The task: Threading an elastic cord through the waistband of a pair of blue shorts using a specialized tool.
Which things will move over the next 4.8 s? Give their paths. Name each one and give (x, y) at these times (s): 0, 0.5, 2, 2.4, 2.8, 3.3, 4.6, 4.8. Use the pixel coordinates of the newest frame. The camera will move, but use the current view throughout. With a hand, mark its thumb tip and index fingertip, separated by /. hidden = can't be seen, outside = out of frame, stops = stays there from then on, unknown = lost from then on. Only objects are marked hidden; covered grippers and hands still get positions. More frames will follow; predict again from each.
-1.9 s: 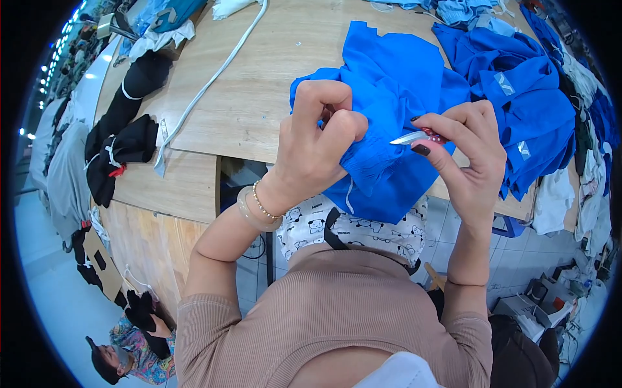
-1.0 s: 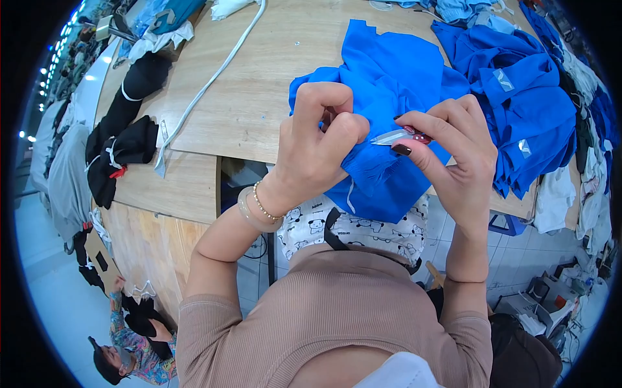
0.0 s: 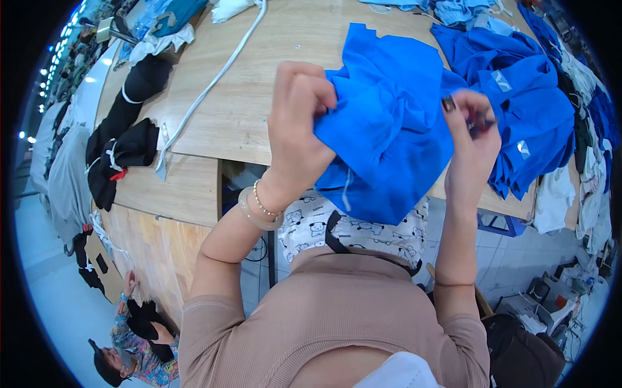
blue shorts with white drawstring: (389, 121) (378, 113) (380, 109) (379, 108) (379, 108) (363, 115) (388, 116) (382, 120)
red-handled thread snips: (476, 122) (381, 182) (364, 146) (366, 142) (364, 144) (392, 114) (425, 111) (413, 113)
left hand: (355, 109)/(330, 99) (291, 89)/(287, 93) (301, 112)/(298, 85) (298, 114)/(297, 87) (297, 114)/(293, 84) (298, 112)/(294, 83) (345, 103)/(353, 84) (348, 99)/(352, 82)
right hand: (447, 100)/(454, 109) (377, 156)/(387, 153) (369, 157)/(361, 175) (370, 152)/(359, 170) (370, 154)/(362, 172) (380, 124)/(375, 118) (369, 134)/(398, 90) (405, 110)/(400, 95)

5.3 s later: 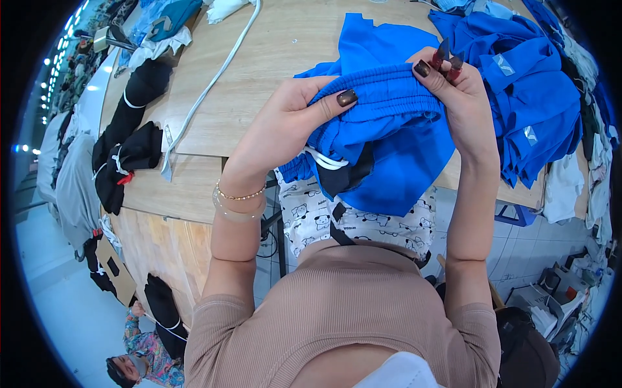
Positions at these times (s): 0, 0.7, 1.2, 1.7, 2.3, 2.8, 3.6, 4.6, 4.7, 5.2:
blue shorts with white drawstring: (384, 114) (383, 93) (374, 83) (376, 100) (372, 94) (388, 100) (391, 99) (392, 104) stops
red-handled thread snips: (446, 63) (410, 157) (424, 159) (456, 110) (444, 132) (450, 192) (446, 190) (465, 145) (486, 113) (445, 150)
left hand: (352, 100)/(363, 101) (342, 102)/(338, 76) (365, 141)/(344, 112) (368, 147)/(347, 118) (379, 150)/(365, 124) (385, 148)/(373, 127) (388, 158)/(385, 135) (385, 149)/(379, 130) (387, 148)/(379, 130) (391, 142)/(381, 125)
right hand: (419, 70)/(408, 72) (396, 138)/(389, 122) (378, 135)/(377, 100) (400, 95)/(401, 78) (387, 115)/(389, 109) (411, 164)/(412, 137) (417, 149)/(420, 130) (424, 115)/(429, 112) (447, 98)/(449, 96) (439, 158)/(449, 147)

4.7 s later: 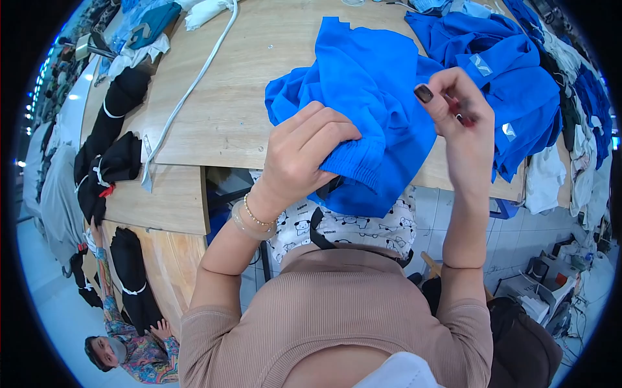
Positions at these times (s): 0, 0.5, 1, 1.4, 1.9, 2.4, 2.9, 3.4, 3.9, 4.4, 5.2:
blue shorts with white drawstring: (367, 109) (367, 108) (370, 107) (370, 105) (360, 117) (354, 115) (350, 108) (346, 99) (346, 91) (350, 114) (351, 115)
red-handled thread snips: (459, 112) (419, 150) (412, 148) (416, 153) (432, 63) (401, 71) (386, 139) (380, 139) (356, 160) (414, 157) (438, 129)
left hand: (360, 151)/(351, 134) (365, 145)/(354, 129) (364, 146)/(356, 130) (355, 137)/(350, 123) (313, 110)/(331, 110) (318, 110)/(334, 114) (335, 113)/(347, 114) (337, 113)/(346, 117) (343, 106)/(344, 132) (348, 105)/(338, 136) (297, 80)/(317, 89)
right hand: (419, 99)/(421, 97) (413, 159)/(423, 146) (404, 156)/(418, 144) (380, 171)/(404, 135) (425, 72)/(412, 84) (385, 80)/(379, 88) (372, 119)/(373, 112) (375, 126)/(370, 119) (360, 140)/(354, 132) (359, 155)/(368, 131) (409, 112)/(402, 99)

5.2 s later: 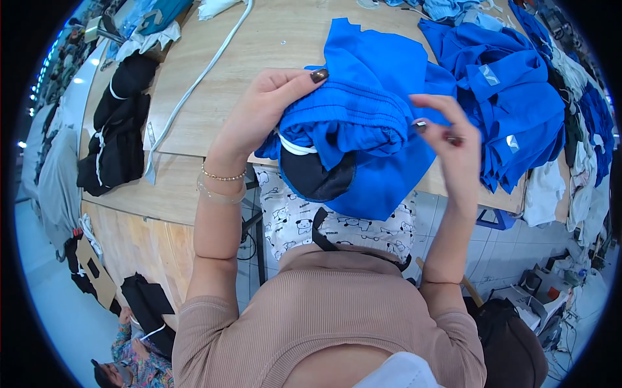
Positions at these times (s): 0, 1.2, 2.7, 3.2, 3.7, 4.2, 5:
blue shorts with white drawstring: (367, 116) (369, 107) (366, 124) (364, 117) (365, 117) (361, 100) (361, 100)
red-handled thread snips: (451, 138) (381, 140) (446, 144) (454, 153) stops
translucent elastic strip: hidden hidden hidden hidden (493, 214) (391, 135) (421, 142)
left hand: (317, 76)/(335, 87) (345, 93)/(348, 90) (293, 84)/(297, 87) (345, 109)/(346, 109) (331, 97)/(331, 83) (391, 131)/(397, 137) (408, 144)/(411, 143)
right hand: (423, 118)/(417, 106) (367, 117)/(365, 96) (443, 155)/(453, 144) (515, 221)/(515, 224) (504, 208)/(501, 205) (412, 188)/(412, 183) (426, 141)/(423, 138)

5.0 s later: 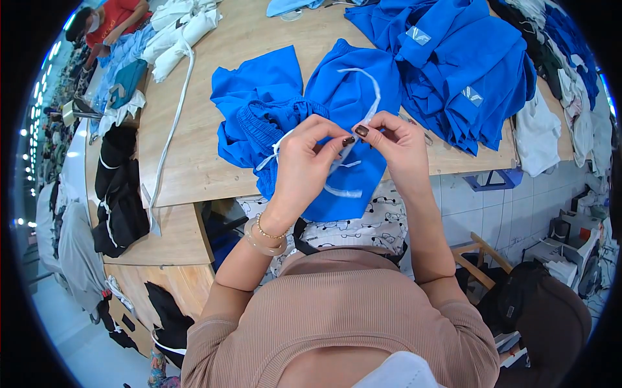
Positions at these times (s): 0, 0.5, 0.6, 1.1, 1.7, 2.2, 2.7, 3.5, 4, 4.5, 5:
translucent elastic strip: (358, 134) (357, 134) (356, 134) (358, 126) (356, 120) (362, 120) (447, 150) (481, 100) (450, 122) (383, 137) (365, 143)
translucent strip piece: hidden hidden hidden hidden hidden (402, 129) (577, 247) hidden hidden hidden hidden
left hand: (345, 140)/(348, 138) (346, 142)/(347, 136) (346, 143)/(347, 135) (340, 138)/(344, 135) (345, 140)/(346, 135) (340, 127)/(342, 125) (435, 157)/(442, 156) (480, 94)/(483, 97) (441, 133)/(443, 131) unknown
right hand: (361, 131)/(359, 129) (364, 141)/(368, 138) (363, 143)/(368, 141) (361, 138)/(357, 132) (363, 137)/(364, 133) (424, 132)/(423, 124) (554, 226)/(563, 225) (454, 100)/(463, 87) (434, 191)/(443, 165) (394, 153)/(385, 165) (375, 146)/(369, 157)

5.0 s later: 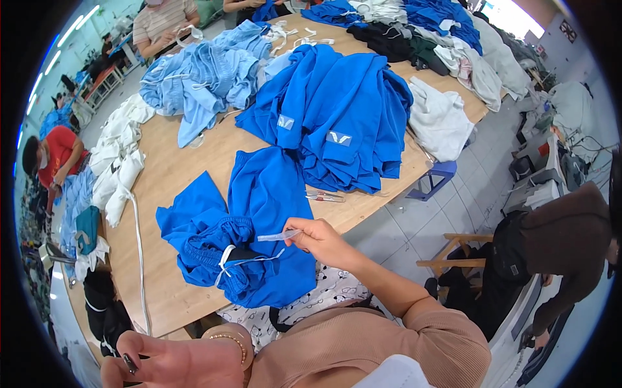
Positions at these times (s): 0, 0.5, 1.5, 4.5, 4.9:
translucent elastic strip: (279, 236) (267, 246) (267, 248) (304, 191) (256, 206)
right hand: (287, 234)/(288, 245) (279, 241)/(280, 249) (277, 242)/(278, 247) (299, 189)/(297, 205) (237, 217)/(239, 224)

